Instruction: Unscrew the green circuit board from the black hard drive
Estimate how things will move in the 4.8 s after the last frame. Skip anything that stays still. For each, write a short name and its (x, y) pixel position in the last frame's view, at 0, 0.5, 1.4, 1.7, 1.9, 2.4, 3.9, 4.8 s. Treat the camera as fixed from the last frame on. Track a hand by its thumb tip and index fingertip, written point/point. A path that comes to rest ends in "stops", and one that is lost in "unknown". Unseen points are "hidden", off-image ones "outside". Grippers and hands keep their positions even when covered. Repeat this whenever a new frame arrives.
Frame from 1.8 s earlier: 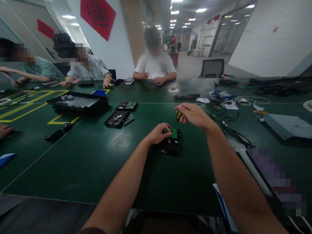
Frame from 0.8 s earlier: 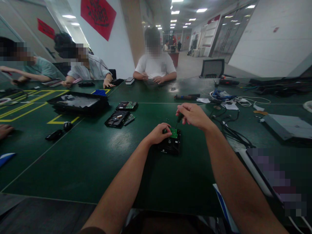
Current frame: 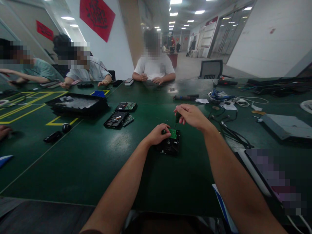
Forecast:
black and yellow screwdriver: (177, 118) (178, 118) (178, 119) (178, 119) (178, 118) (177, 118) (192, 109) (184, 113)
left hand: (170, 135)/(169, 134) (171, 135)/(169, 134) (170, 135)/(169, 134) (170, 134)/(169, 134) (170, 135)/(169, 134) (170, 135)/(169, 135) (166, 127)/(165, 126) (171, 155)/(165, 134)
right hand: (176, 107)/(174, 113) (175, 107)/(175, 114) (176, 109)/(177, 115) (176, 108)/(175, 114) (177, 108)/(174, 112) (175, 108)/(175, 113) (189, 99)/(190, 103) (180, 113)/(180, 115)

